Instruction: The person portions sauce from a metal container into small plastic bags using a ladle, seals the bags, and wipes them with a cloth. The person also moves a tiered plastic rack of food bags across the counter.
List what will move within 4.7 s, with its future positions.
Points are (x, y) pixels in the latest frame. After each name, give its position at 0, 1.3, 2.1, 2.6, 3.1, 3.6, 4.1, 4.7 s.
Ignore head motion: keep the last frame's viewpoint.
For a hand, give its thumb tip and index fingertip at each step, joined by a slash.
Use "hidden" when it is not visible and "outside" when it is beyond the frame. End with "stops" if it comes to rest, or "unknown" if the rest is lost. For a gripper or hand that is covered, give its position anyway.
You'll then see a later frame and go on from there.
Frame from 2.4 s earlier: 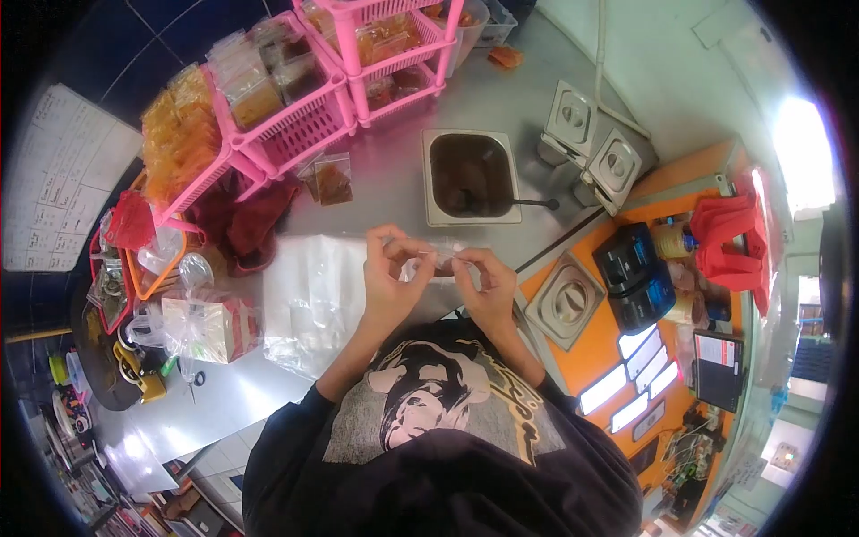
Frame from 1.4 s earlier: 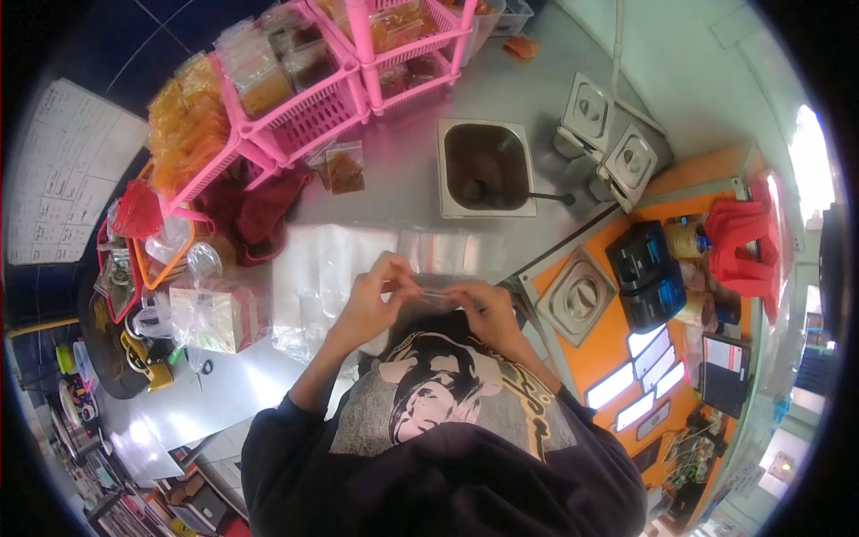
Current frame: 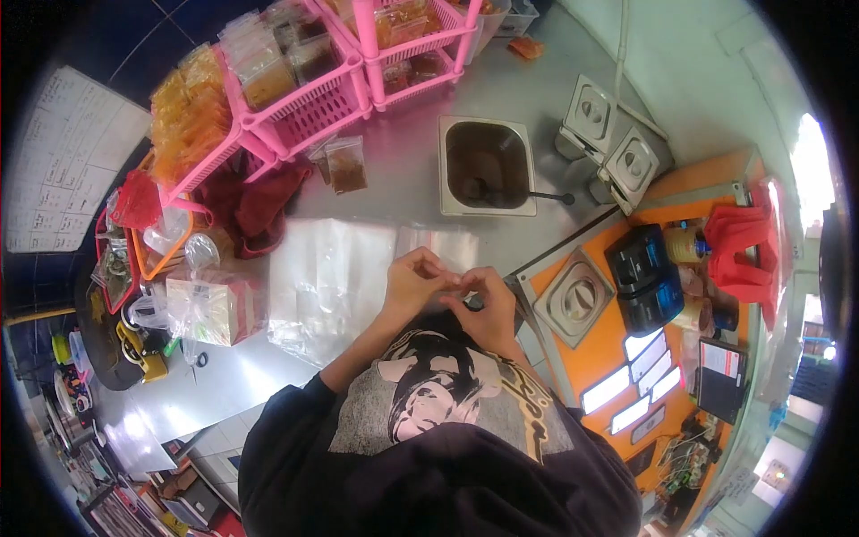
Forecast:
black long-handled ladle: (526, 195) (526, 195) (526, 190) (525, 196) (526, 198) (531, 199) (568, 165) (563, 164)
small clear zip bag: (454, 285) (469, 288) (433, 260) (422, 251) (412, 251) (415, 232) (472, 176) (491, 163)
left hand: (454, 274)/(442, 271) (467, 307)/(482, 264) (440, 266)/(438, 251) (429, 261)/(427, 239) (431, 251)/(420, 247) (435, 230)/(427, 219) (492, 189)/(468, 144) (511, 175)/(477, 125)
right hand: (444, 299)/(463, 281) (472, 295)/(470, 276) (558, 187)/(553, 180) (562, 193)/(554, 191) (570, 207)/(562, 206) (579, 218)/(571, 216) (631, 207)/(621, 200) (655, 221)/(640, 212)

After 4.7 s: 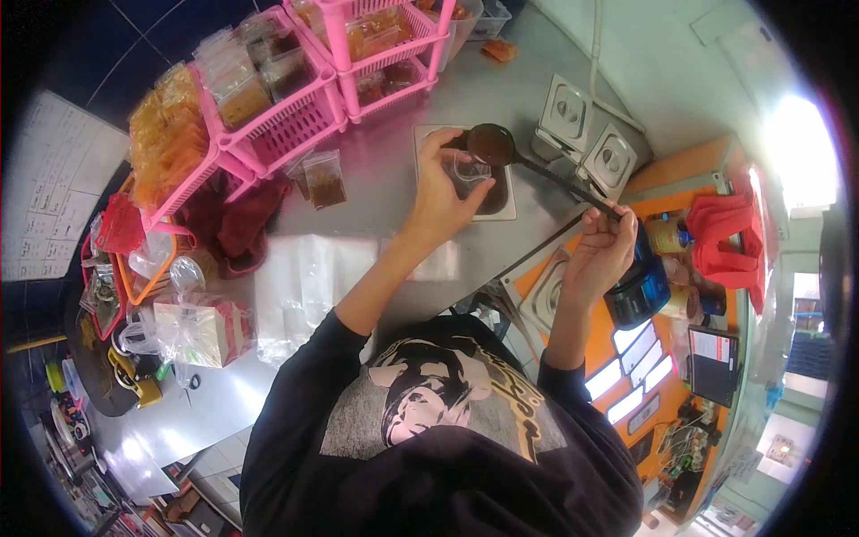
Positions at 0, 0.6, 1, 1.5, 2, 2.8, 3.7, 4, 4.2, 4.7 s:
black long-handled ladle: (540, 169) (545, 175) (544, 178) (536, 187) (530, 185) (532, 179) (507, 201) stops
small clear zip bag: (467, 172) (466, 167) (465, 164) (466, 164) (464, 164) (446, 168) (465, 266) (460, 270) (461, 277) (457, 284)
left hand: (488, 182)/(452, 135) (486, 178)/(447, 132) (487, 176)/(446, 132) (488, 175)/(447, 130) (487, 174)/(443, 129) (469, 181)/(418, 142) (450, 256)/(423, 229) (445, 261)/(418, 239) (449, 263)/(423, 240) (449, 279)/(426, 246)
right hand: (634, 219)/(619, 211) (647, 250)/(630, 231) (640, 277)/(629, 253) (615, 296)/(610, 269) (615, 264)/(603, 248) (598, 219)/(588, 211) (488, 265)/(481, 257) (484, 272)/(478, 267) (475, 275)/(471, 270) (461, 282)/(462, 278)

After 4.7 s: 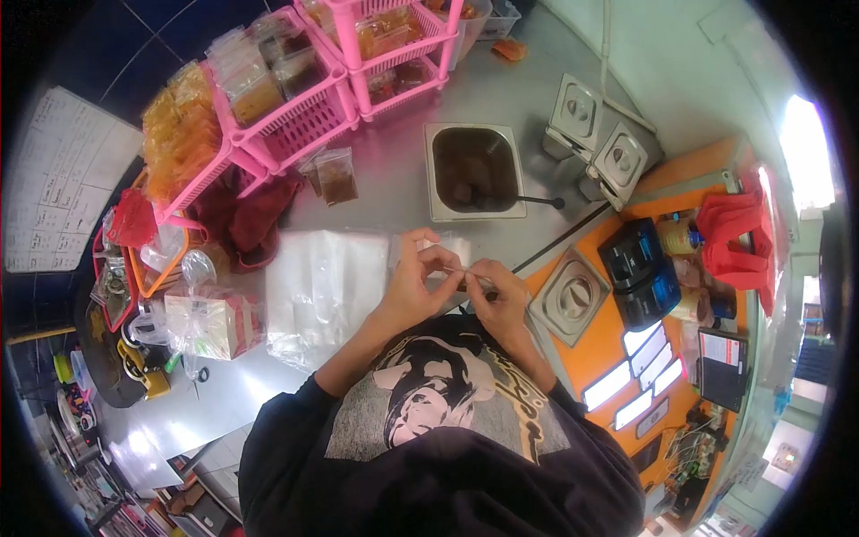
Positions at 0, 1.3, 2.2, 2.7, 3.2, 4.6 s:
small clear zip bag: (466, 279) (341, 177) (341, 168) stops
small clear zip bag: hidden hidden (459, 259) (468, 285) (464, 286) (458, 296)
left hand: (458, 274)/(435, 241) (331, 163)/(332, 154) (324, 180)/(326, 167) (455, 297)/(457, 272) (449, 283)/(448, 278) (454, 311)/(469, 275)
right hand: (469, 278)/(471, 273) (482, 261)/(482, 244) (474, 253)/(476, 245) (493, 284)/(492, 277) (482, 277)/(489, 264) (462, 300)/(465, 293)

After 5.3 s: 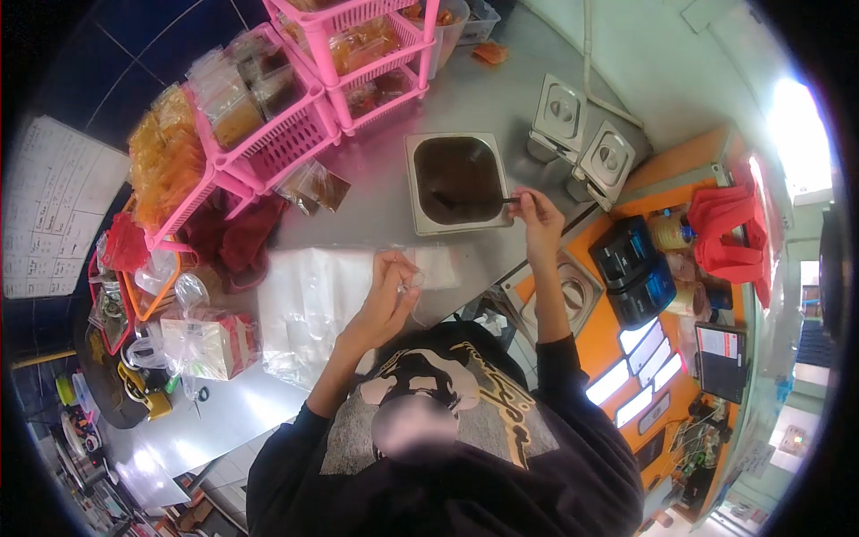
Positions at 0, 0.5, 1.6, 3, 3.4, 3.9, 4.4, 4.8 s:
black long-handled ladle: (489, 201) (499, 204) (505, 202) (532, 169) (528, 175) (529, 179) (525, 184) (516, 194)
small clear zip bag: (405, 283) (398, 280) (382, 264) (458, 175) (455, 171) (456, 169) stops
left hand: (415, 290)/(412, 279) (415, 287)/(406, 283) (382, 258)/(374, 232) (473, 185)/(440, 144) (475, 181)/(436, 138) (476, 178)/(439, 136) stops
right hand: (528, 194)/(521, 188) (540, 198)/(531, 197) (558, 215)/(543, 212) (627, 213)/(606, 202) (629, 224)/(604, 209) (634, 244)/(608, 223) (621, 275)/(596, 238) (584, 290)/(571, 255)

